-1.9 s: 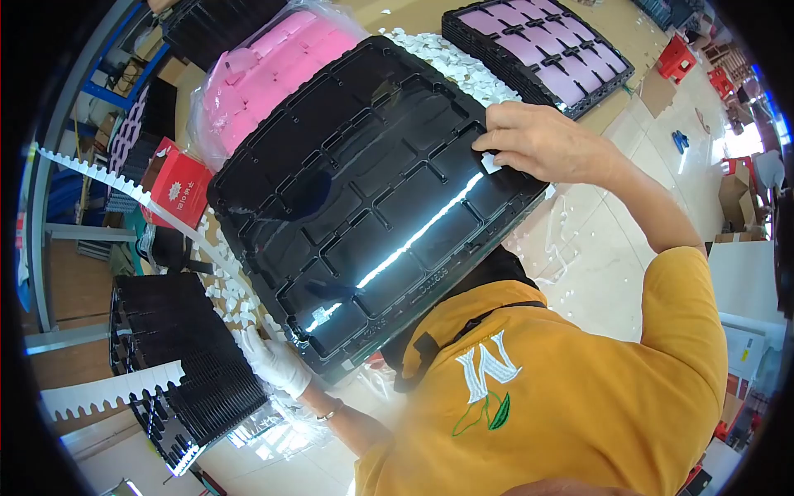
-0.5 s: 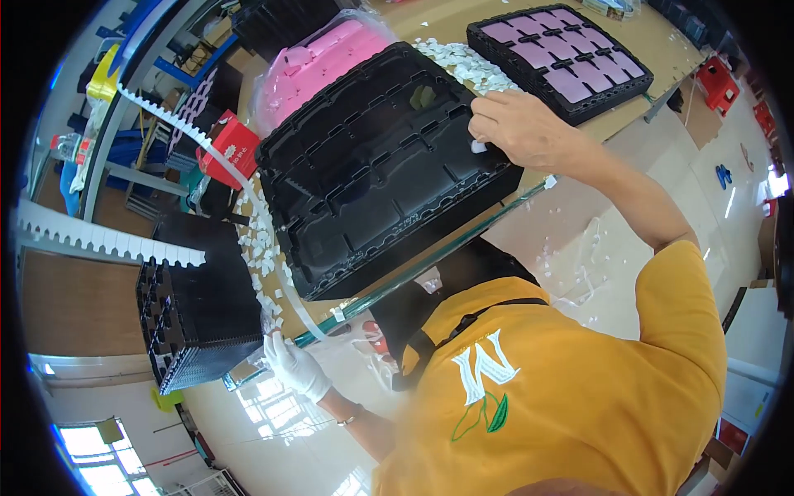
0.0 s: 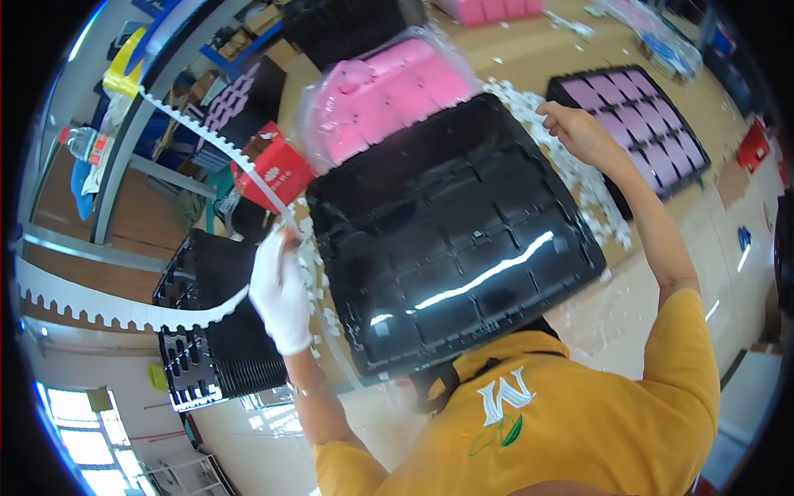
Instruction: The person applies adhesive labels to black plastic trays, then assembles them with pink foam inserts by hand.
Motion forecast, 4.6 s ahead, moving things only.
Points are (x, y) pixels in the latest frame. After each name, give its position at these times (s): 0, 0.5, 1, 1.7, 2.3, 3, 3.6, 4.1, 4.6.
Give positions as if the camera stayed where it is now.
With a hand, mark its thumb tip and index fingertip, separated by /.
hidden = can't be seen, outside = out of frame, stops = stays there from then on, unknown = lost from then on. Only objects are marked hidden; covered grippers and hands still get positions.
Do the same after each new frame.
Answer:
pink slotted foam sheet: (387, 97) (385, 95) (387, 98) (387, 102) (387, 97) (371, 83) (378, 89) (421, 204) (443, 222)
left hand: (286, 250)/(287, 230) (330, 153)/(331, 150) (357, 113)/(365, 103) (336, 148)/(335, 127) (344, 159)/(345, 140) (370, 122)/(323, 87) (293, 154)/(290, 135) (330, 304)/(344, 290) (354, 329)/(364, 329)
right hand: (550, 125)/(542, 119) (460, 81)/(460, 75) (460, 88)/(465, 77) (459, 99)/(469, 95) (448, 76)/(457, 75) (377, 14)/(370, 21) (460, 34)/(459, 38) (546, 183)/(532, 183) (573, 225)/(560, 206)

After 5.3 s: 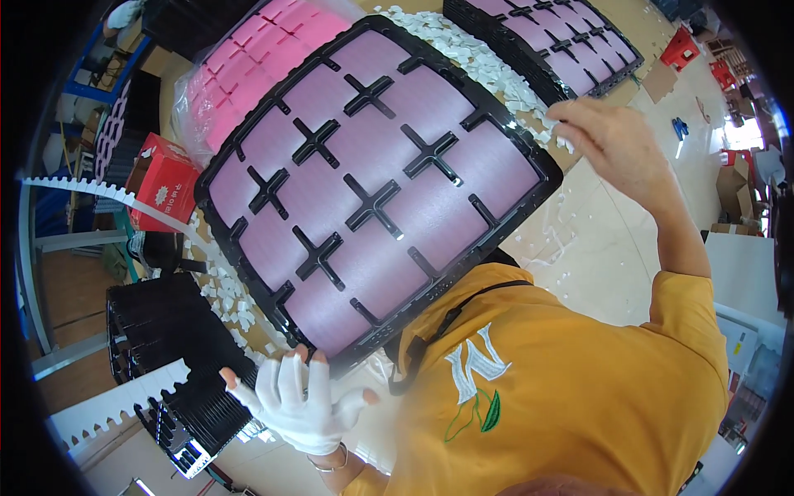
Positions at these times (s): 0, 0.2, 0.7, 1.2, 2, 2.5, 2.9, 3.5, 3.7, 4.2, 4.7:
black plastic tray: (366, 180) (366, 180) (366, 180) (366, 180) (366, 180) (366, 180) (362, 171) (554, 28) (556, 40) (561, 36) (540, 28)
pink slotted foam sheet: (362, 180) (362, 180) (362, 180) (362, 180) (362, 180) (362, 180) (360, 166) (559, 23) (559, 36) (564, 32) (545, 25)
left hand: (377, 383)/(312, 362) (385, 370)/(310, 328) (382, 371)/(326, 349) (380, 359)/(321, 328) (266, 210)/(246, 195) (243, 283)/(242, 277) (236, 304)/(234, 292) (477, 16)/(471, 21) (494, 55)/(486, 56) (495, 51)/(490, 56) outside
right hand: (564, 134)/(554, 111) (535, 179)/(527, 130) (531, 232)/(525, 163) (521, 206)/(513, 135) (377, 99)/(365, 62) (490, 93)/(485, 79) (491, 99)/(481, 87) (610, 28)/(608, 28) (609, 28)/(607, 28) (604, 17)/(605, 21) (588, 7)/(584, 7)

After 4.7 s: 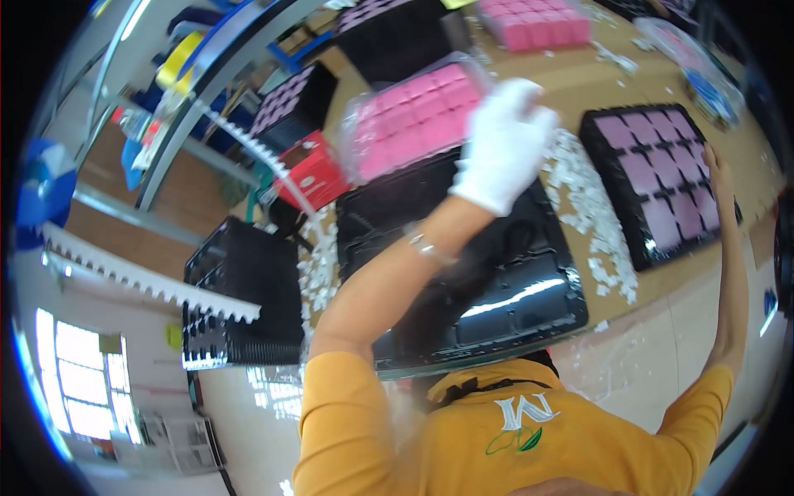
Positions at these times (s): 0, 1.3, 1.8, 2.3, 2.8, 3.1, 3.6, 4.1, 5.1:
strip of white adhesive labels: (254, 149) (261, 194) (282, 194) (283, 187) (282, 190) (285, 190) (291, 205) (287, 223) (277, 162)
small white adhesive label: hidden hidden (324, 237) (369, 206) (378, 209) (374, 212) (366, 216) (356, 221) (356, 221)
small white adhesive label: hidden hidden hidden hidden hidden (301, 241) (297, 287) (371, 332) (368, 333)
left hand: (546, 113)/(531, 95) (306, 267)/(307, 261) (332, 254)/(336, 247) (320, 259)/(319, 244) (312, 248)/(321, 245) (321, 247)/(330, 244) (315, 253)/(316, 245) (302, 244)/(315, 248) (302, 241)/(303, 224)

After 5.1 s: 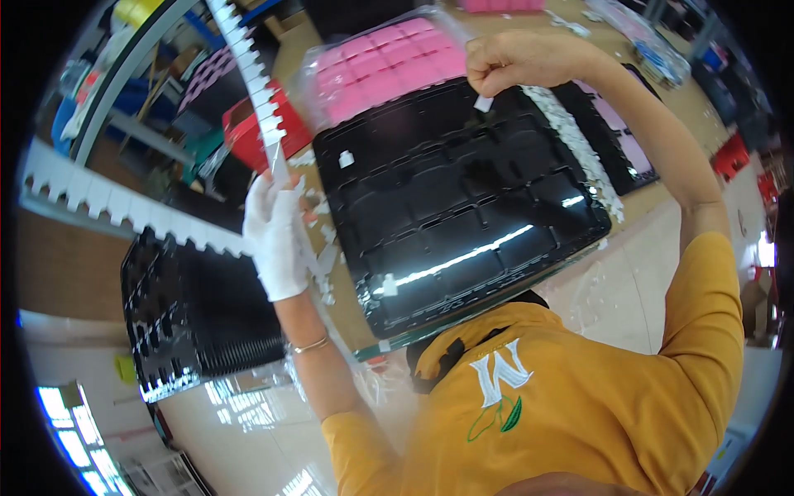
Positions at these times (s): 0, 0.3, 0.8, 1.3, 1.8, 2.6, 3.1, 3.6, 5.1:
strip of white adhesive labels: (257, 87) (270, 81) (263, 85) (274, 87) (262, 63) (262, 63) (262, 63) (261, 55) (266, 75)
small white adhesive label: (484, 103) (512, 98) (501, 101) stops
small white adhesive label: hidden hidden hidden (297, 146) (568, 187) (564, 198) (577, 209) (560, 207) hidden
left hand: (284, 187)/(280, 169) (275, 177)/(284, 177) (304, 187)/(307, 182) (310, 185)/(305, 180) (267, 243)/(245, 230) (319, 301)/(311, 284) (282, 142)/(259, 129) (300, 117)/(280, 101) (300, 168)/(290, 158)
right hand: (485, 96)/(491, 90) (510, 98)/(512, 91) (464, 85)/(469, 77) (299, 142)/(318, 145) (570, 179)/(575, 173) (585, 210)/(574, 194) (580, 202)/(582, 199) (573, 209)/(567, 202) (343, 143)/(296, 121)

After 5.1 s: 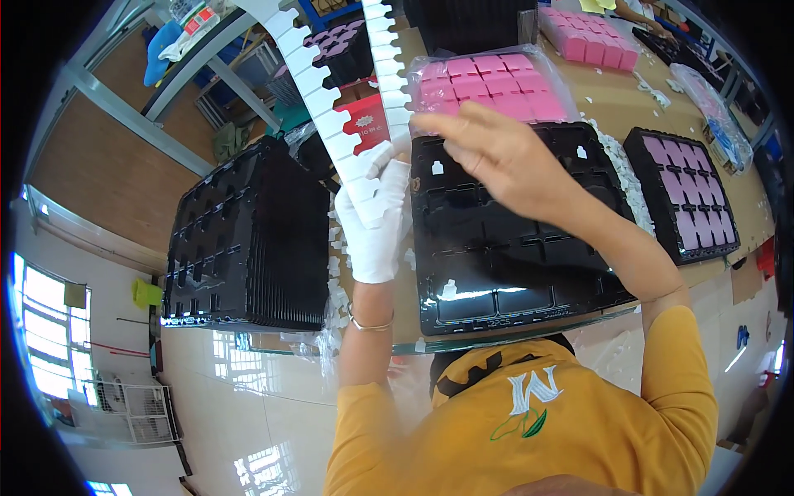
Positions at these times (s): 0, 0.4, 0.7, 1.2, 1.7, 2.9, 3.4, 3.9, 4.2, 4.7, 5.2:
strip of white adhesive labels: (388, 68) (402, 59) (401, 60) (406, 54) (442, 97) stops
small white adhesive label: (449, 290) (449, 290) (449, 290) (449, 290) (449, 290) (449, 290) (448, 290) (450, 291) (449, 293) (446, 296) (428, 303)
left hand: (406, 160)/(397, 149) (414, 162)/(411, 150) (419, 160)/(416, 151) (415, 157)/(413, 143) (359, 186)/(351, 172) (393, 278)/(391, 263) (435, 298)/(435, 282) (431, 298)/(436, 289) (433, 292)/(439, 286) (422, 304)/(428, 300) (407, 303)/(411, 294)
right hand: (455, 151)/(419, 119) (453, 140)/(421, 119) (462, 148)/(434, 123) (471, 127)/(435, 118) (642, 228)/(619, 218) (632, 301)/(615, 273) (638, 275)/(621, 252) (645, 267)/(627, 247) (640, 267)/(623, 246) (641, 274)/(624, 255) (640, 266)/(624, 248)

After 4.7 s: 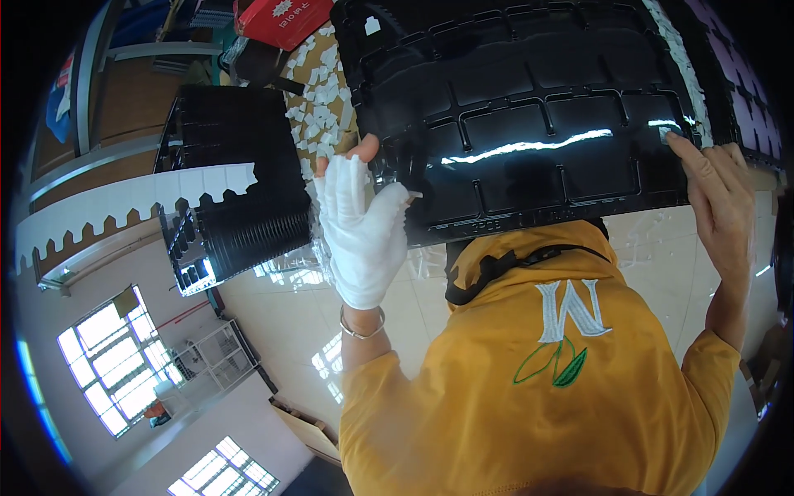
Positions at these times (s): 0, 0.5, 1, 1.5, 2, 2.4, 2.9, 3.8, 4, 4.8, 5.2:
small white adhesive label: (416, 195) (389, 211) (418, 191) (400, 219) (420, 188) stops
left hand: (395, 203)/(397, 200) (373, 209)/(370, 200) (406, 185)/(408, 176) (387, 215)/(377, 212) (417, 190)/(401, 150) (418, 152)/(368, 101) (369, 38)/(355, 17) (366, 31)/(369, 23) (368, 28)/(369, 19) stops
right hand: (695, 169)/(673, 136) (693, 155)/(672, 124) (689, 154)/(666, 125) (689, 151)/(668, 122) (691, 161)/(670, 130) (678, 152)/(654, 123) (665, 157)/(641, 120) (683, 158)/(666, 126) stops

